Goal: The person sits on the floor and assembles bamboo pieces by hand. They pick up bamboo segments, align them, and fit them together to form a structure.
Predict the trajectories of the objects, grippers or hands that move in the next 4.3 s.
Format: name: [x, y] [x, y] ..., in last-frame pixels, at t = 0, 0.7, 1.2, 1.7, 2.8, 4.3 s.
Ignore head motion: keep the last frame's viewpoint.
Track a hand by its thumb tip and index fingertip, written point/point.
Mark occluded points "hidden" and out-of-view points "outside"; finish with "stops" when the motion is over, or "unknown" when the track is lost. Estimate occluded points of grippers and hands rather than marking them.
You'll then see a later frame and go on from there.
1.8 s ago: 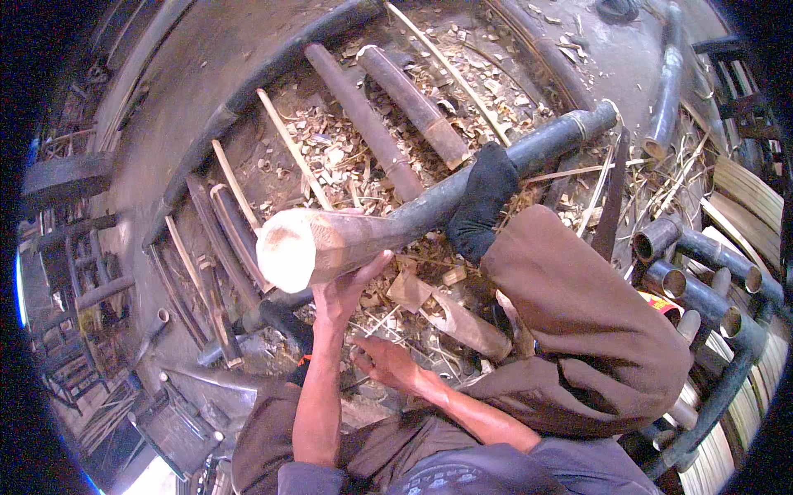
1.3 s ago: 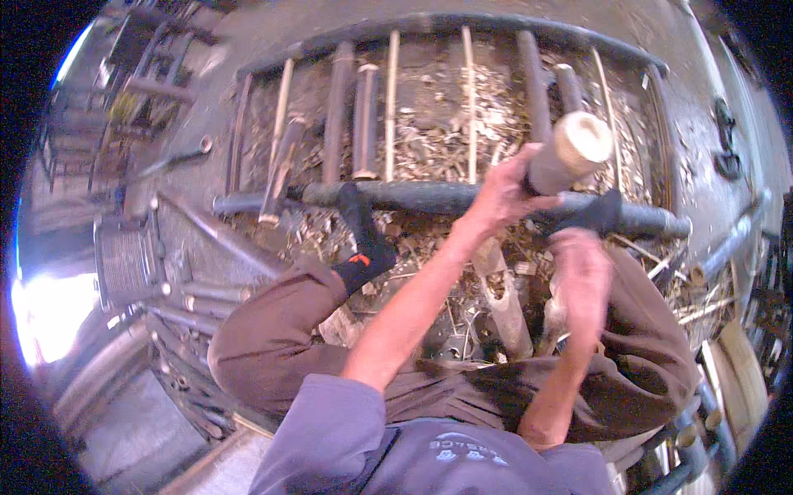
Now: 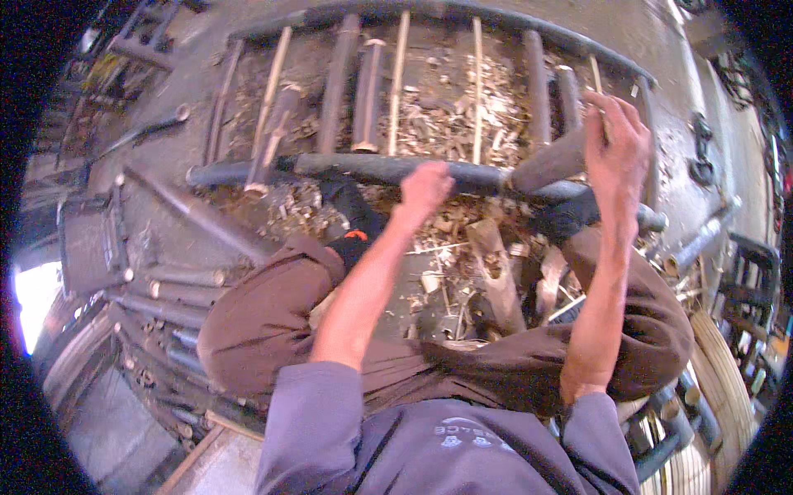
short brown bamboo segment: [554, 161] [556, 160] [558, 162] [560, 163] [561, 166] [553, 137]
long dark bamboo pole: [477, 179] [465, 178] [471, 180] [471, 180] [473, 179] [525, 183]
left hand: [449, 181]/[441, 174] [343, 161]/[332, 156] [354, 163]/[341, 163] [355, 164]/[338, 168] [407, 170]/[392, 171] [541, 184]/[539, 139]
right hand: [595, 111]/[593, 95] [600, 114]/[597, 100] [598, 116]/[595, 101] [599, 116]/[595, 102] [599, 120]/[594, 105] [569, 112]/[574, 106]

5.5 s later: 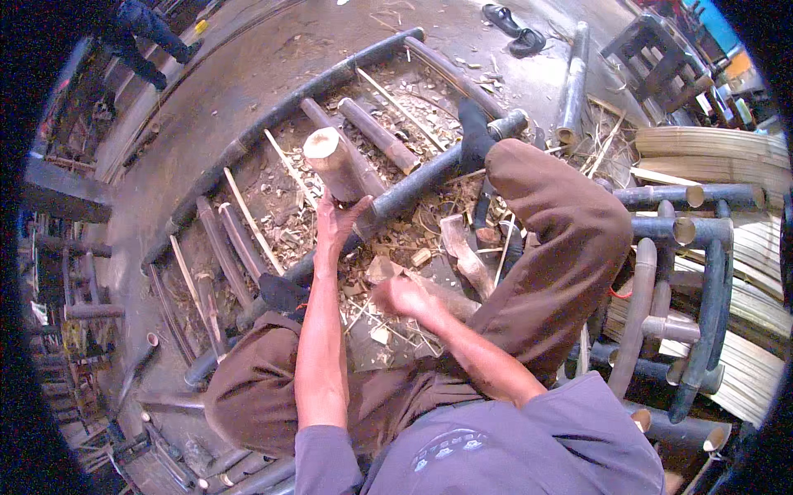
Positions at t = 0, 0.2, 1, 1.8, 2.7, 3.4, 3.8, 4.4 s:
short brown bamboo segment: [339, 170] [337, 169] [340, 166] [330, 176] [348, 155] [336, 167] [343, 164] [351, 162]
chisel with black wrapped handle: hidden hidden hidden hidden [709, 211] [426, 240] [422, 248] [400, 220]
left hand: [369, 201]/[350, 182] [370, 199]/[351, 180] [371, 195]/[352, 179] [369, 201]/[352, 190] [375, 186]/[353, 161] [368, 194]/[351, 177] [371, 192]/[353, 171] [375, 194]/[355, 165]
right hand: [380, 300]/[381, 297] [429, 191]/[429, 184] [485, 94]/[489, 94] [449, 139]/[450, 126] [718, 191]/[701, 173] [419, 249]/[427, 232] [414, 255]/[421, 237] [394, 222]/[397, 210]

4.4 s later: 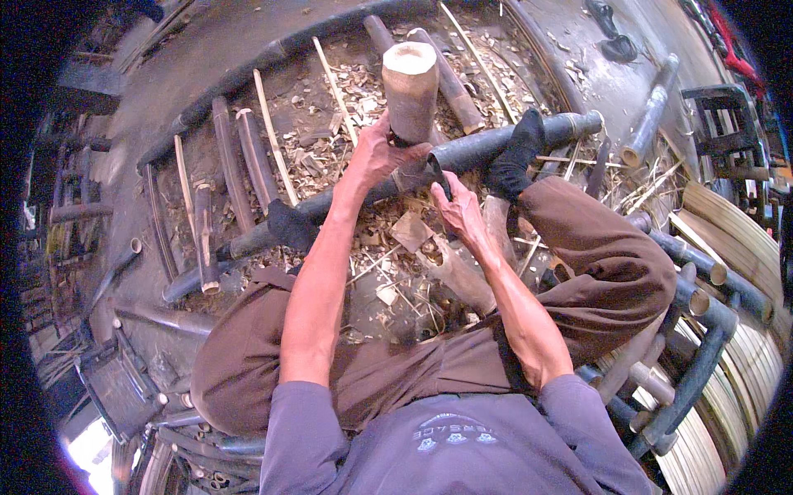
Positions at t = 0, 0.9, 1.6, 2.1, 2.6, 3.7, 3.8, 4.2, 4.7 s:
short brown bamboo segment: [410, 105] [352, 90] [304, 135] stops
chisel with black wrapped handle: [441, 183] [449, 231] [453, 235] [442, 238] [485, 228] [443, 116] [486, 124] [489, 152] [484, 158]
curved wooden club mallet: [499, 228] [499, 228] [499, 228] [499, 228] hidden hidden hidden [761, 247] [669, 185]
left hand: [428, 150]/[412, 109] [384, 103]/[360, 98] [384, 155]/[378, 151] [385, 154]/[380, 150] [493, 241]/[482, 214] [475, 122]/[449, 104] [510, 136]/[489, 114] [499, 167]/[484, 143] [495, 173]/[482, 148]
right hand: [435, 184]/[440, 171] [444, 240]/[452, 223] [445, 257]/[463, 222] [438, 263]/[455, 226] [515, 198]/[508, 200] [580, 258]/[584, 254] [612, 297]/[612, 293] [734, 287]/[722, 258] [634, 221]/[649, 213]

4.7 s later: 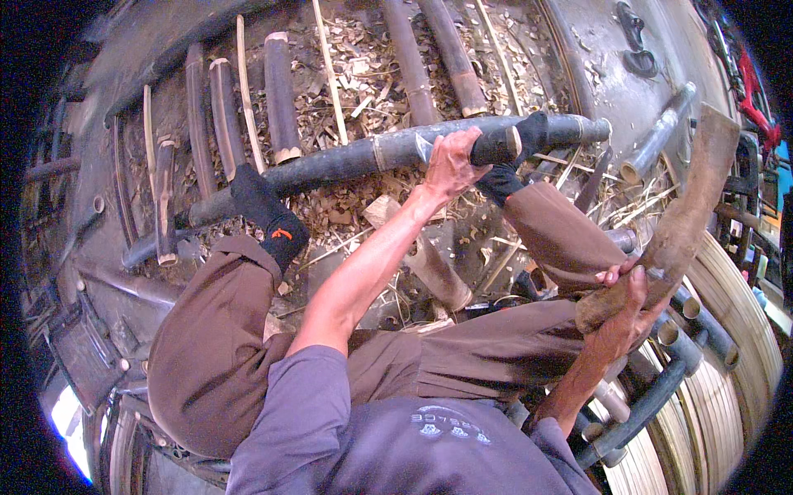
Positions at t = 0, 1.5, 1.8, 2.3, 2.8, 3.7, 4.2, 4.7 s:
chisel with black wrapped handle: [481, 147] [459, 89] [326, 101] [325, 164] [324, 156] [338, 155] [325, 160] [392, 170]
curved wooden club mallet: [675, 229] [560, 146] [557, 94] [444, 74] [399, 79] [66, 167] hidden [56, 243]
left hand: [489, 166]/[482, 137] [471, 100]/[451, 88] [359, 92]/[344, 77] [350, 159]/[341, 153] [353, 152]/[341, 146] [371, 152]/[339, 132] [365, 155]/[337, 137] [366, 160]/[340, 142]
right hand: [639, 268]/[653, 259] [524, 195]/[560, 176] [522, 166]/[580, 132] [438, 191]/[517, 116] [409, 191]/[483, 101] [184, 182]/[122, 100] [126, 215]/[45, 169] [178, 244]/[111, 179]

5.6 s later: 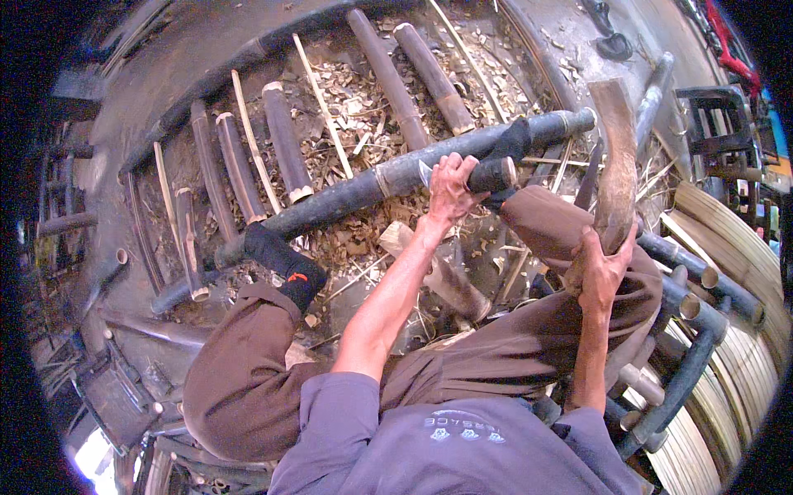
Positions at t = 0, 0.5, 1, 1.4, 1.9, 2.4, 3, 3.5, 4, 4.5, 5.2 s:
chisel with black wrapped handle: [477, 176] [466, 156] [454, 157] [452, 145] [463, 142] [450, 133] [452, 151] [332, 180] [332, 179] [341, 193] [346, 192]
curved wooden club mallet: [616, 179] [633, 184] [500, 167] [539, 148] [595, 127] [497, 108] [499, 138] [408, 119] [230, 99] [278, 193] [308, 174]
left hand: [486, 194]/[476, 165] [469, 173]/[458, 150] [462, 172]/[452, 147] [462, 156]/[447, 137] [477, 148]/[460, 137] [465, 145]/[447, 134] [464, 163]/[450, 144] [353, 177]/[343, 168] [362, 175]/[346, 162] [366, 173]/[350, 162] [385, 178]/[368, 167]
right hand: [589, 226]/[620, 208] [558, 213]/[578, 201] [484, 215]/[519, 190] [520, 203]/[554, 178] [575, 180]/[612, 158] [505, 163]/[532, 128] [498, 190]/[526, 156] [428, 189]/[461, 128] [317, 166]/[316, 87] [332, 190]/[304, 157] [386, 197]/[359, 149]

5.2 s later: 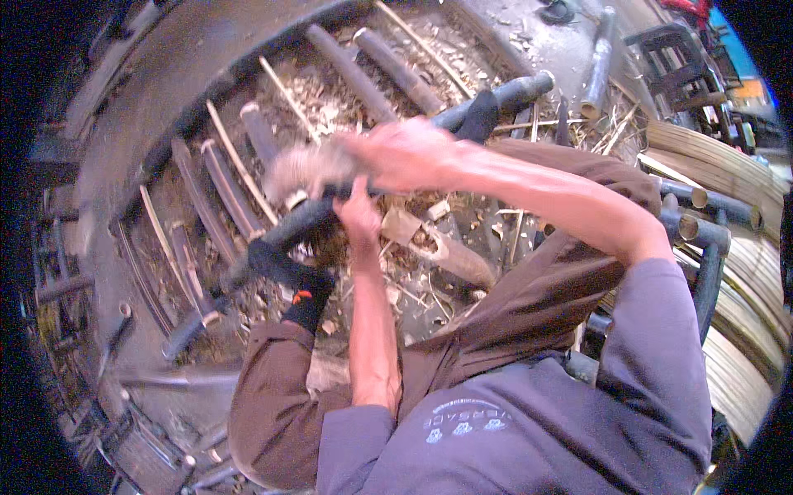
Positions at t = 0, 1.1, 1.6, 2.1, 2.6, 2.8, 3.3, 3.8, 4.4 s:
chisel with black wrapped handle: [341, 189] [459, 149] [449, 150] [447, 146] [436, 145] [434, 146] [323, 184] [338, 189] [349, 182]
curved wooden club mallet: [307, 167] [519, 107] [567, 102] [581, 150] [502, 122] [470, 138] [397, 172] [247, 276] [316, 210]
left hand: [375, 168]/[357, 163] [464, 164]/[451, 143] [456, 166]/[447, 145] [454, 163]/[441, 140] [448, 161]/[436, 139] [444, 163]/[433, 137] [344, 171]/[330, 164] [360, 180]/[347, 171] [364, 180]/[355, 175]
right hand: [383, 176]/[351, 136] [512, 164]/[538, 134] [546, 159]/[575, 147] [537, 173]/[546, 169] [491, 177]/[514, 154] [489, 180]/[514, 163] [418, 225]/[440, 180] [332, 329]/[313, 243] [339, 277]/[338, 221]

